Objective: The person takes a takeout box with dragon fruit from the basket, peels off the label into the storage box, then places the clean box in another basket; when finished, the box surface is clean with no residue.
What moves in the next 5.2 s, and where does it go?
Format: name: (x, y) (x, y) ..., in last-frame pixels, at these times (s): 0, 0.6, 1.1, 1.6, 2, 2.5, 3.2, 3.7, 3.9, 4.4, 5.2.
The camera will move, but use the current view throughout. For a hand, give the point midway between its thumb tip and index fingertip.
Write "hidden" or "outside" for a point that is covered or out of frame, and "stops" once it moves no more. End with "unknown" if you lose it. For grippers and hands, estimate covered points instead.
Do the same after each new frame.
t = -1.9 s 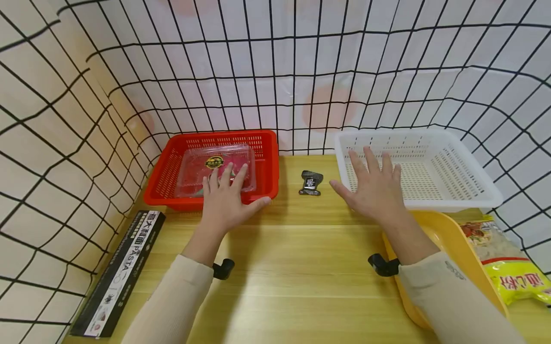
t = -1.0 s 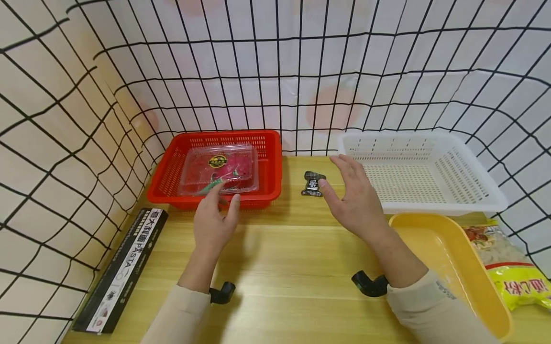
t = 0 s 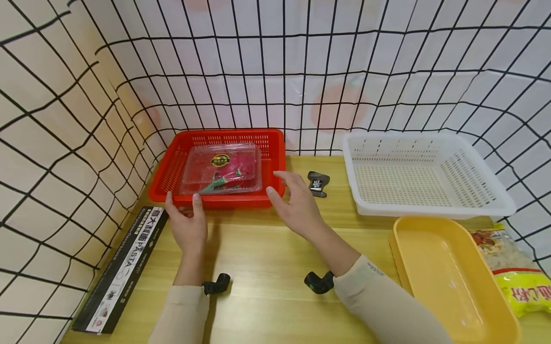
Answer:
clear plastic takeout box with dragon fruit: (222, 168) (222, 168) (222, 168) (222, 168) (222, 168) (222, 168) (218, 166) (218, 153) (218, 146) (230, 147) (262, 161)
round black and yellow label: (220, 161) (220, 161) (220, 161) (221, 160) (221, 160) (220, 160) (213, 159) (214, 141) (216, 134) (234, 134) (273, 152)
right hand: (274, 180) (252, 164) (248, 159) (248, 159) (249, 162) (250, 163) (241, 162) (245, 149) (249, 146) (268, 159) (309, 186)

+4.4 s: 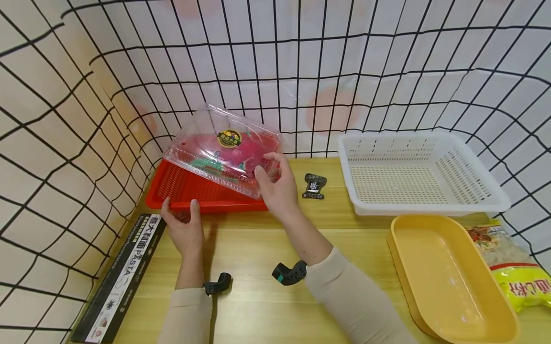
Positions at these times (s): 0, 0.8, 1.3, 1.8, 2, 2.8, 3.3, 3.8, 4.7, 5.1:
clear plastic takeout box with dragon fruit: (226, 152) (257, 165) (287, 195) (308, 214) (311, 225) (316, 250) (315, 256) stops
round black and yellow label: (229, 139) (268, 155) (295, 188) (315, 209) (316, 221) (316, 242) (315, 247) stops
left hand: (186, 199) (185, 199) (186, 199) (186, 198) (185, 198) (186, 199) (185, 198) (185, 198) (196, 199) (212, 205)
right hand: (263, 162) (304, 188) (336, 217) (359, 233) (363, 238) (367, 250) (364, 254) (365, 258) (367, 245) (358, 229)

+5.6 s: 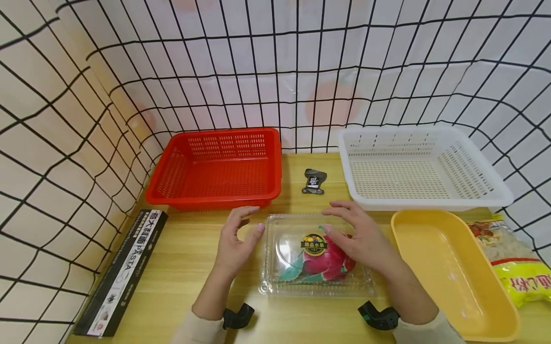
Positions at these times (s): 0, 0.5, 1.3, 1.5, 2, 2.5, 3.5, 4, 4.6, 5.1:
left hand: (266, 217) (287, 228) stops
right hand: (327, 221) (315, 228) (317, 235) (320, 234) (322, 236) (321, 236) (320, 236) (325, 236) (320, 237) (319, 235)

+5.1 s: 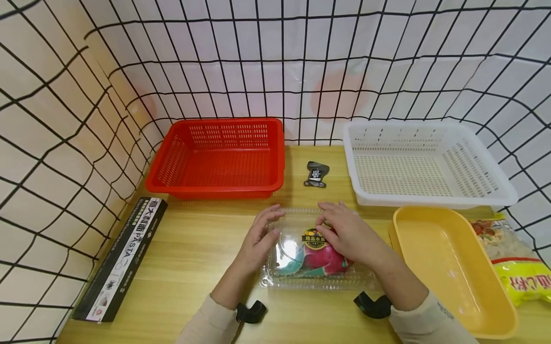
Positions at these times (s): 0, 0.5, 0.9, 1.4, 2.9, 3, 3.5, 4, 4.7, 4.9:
round black and yellow label: (313, 239) (313, 239) (314, 238) (314, 238) (316, 238) (317, 237) (325, 216) (366, 222) (421, 240) (424, 243)
right hand: (322, 230) (323, 230) (323, 228) (321, 230) (324, 225) (326, 224) (339, 210) (379, 215) (432, 233) (435, 239)

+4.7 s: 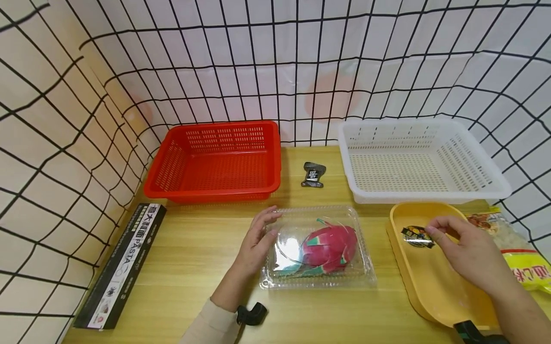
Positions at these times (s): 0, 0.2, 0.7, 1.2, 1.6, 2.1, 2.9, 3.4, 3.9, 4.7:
clear plastic takeout box with dragon fruit: (316, 247) (316, 247) (316, 246) (315, 246) (316, 246) (316, 247) (315, 248) (304, 246) (308, 226) (338, 186)
left hand: (282, 223) (282, 223) (283, 223) (282, 223) (282, 223) (282, 222) (281, 215) (272, 210) (263, 197) (289, 162)
right hand: (427, 229) (431, 234) (442, 229) (460, 196) (449, 193) (436, 195) stops

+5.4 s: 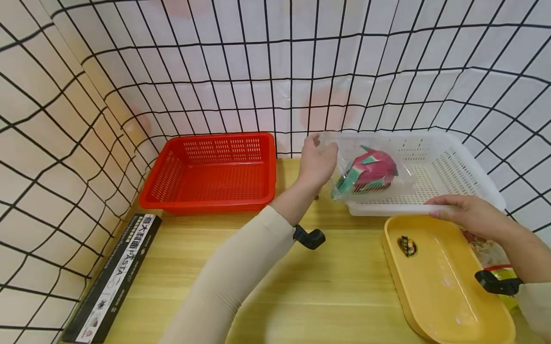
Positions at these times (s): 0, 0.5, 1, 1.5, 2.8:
clear plastic takeout box with dragon fruit: (366, 168) (377, 175) (382, 175) (387, 175) (400, 178)
left hand: (329, 138) (375, 135) (375, 142) (374, 147) (349, 200)

